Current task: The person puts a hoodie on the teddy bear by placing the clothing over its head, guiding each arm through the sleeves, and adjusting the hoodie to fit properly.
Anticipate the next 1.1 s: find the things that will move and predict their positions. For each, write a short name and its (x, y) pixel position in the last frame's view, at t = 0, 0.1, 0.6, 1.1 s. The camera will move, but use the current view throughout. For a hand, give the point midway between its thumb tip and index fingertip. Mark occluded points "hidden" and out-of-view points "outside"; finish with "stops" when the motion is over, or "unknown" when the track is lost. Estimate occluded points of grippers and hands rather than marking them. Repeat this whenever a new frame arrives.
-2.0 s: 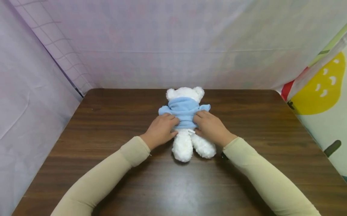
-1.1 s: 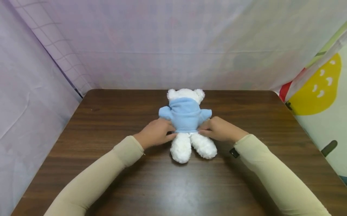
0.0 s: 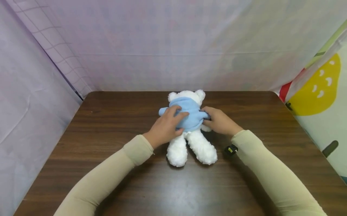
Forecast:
white teddy bear: (188, 126) (189, 126) (198, 122) (194, 131)
light blue toy hoodie: (186, 114) (187, 113) (193, 107) (184, 114)
left hand: (190, 121) (191, 120) (189, 117) (182, 123)
right hand: (204, 116) (205, 115) (207, 108) (194, 116)

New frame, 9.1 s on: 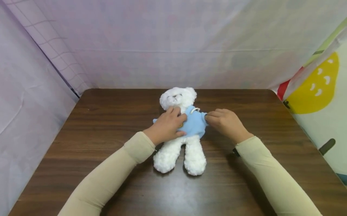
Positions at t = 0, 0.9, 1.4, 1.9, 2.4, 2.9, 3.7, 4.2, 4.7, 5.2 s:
left hand: (190, 128) (193, 128) (187, 127) (191, 125) (192, 126) (189, 128) (189, 127) (194, 118) (189, 113) (192, 118)
right hand: (210, 121) (208, 118) (211, 110) (207, 120) (209, 118) (217, 112) (216, 117) (205, 120) (200, 123) (209, 117)

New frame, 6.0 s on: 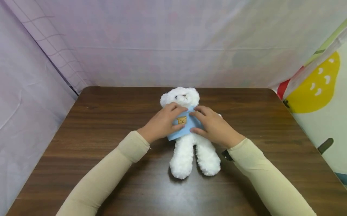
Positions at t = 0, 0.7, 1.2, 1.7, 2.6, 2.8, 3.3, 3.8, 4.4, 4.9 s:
left hand: (190, 117) (185, 129) (187, 130) (186, 130) (186, 128) (186, 126) (185, 123) stops

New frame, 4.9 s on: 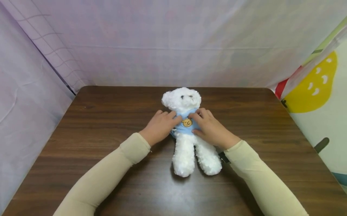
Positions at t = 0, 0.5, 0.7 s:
left hand: (181, 123) (170, 125) (163, 127)

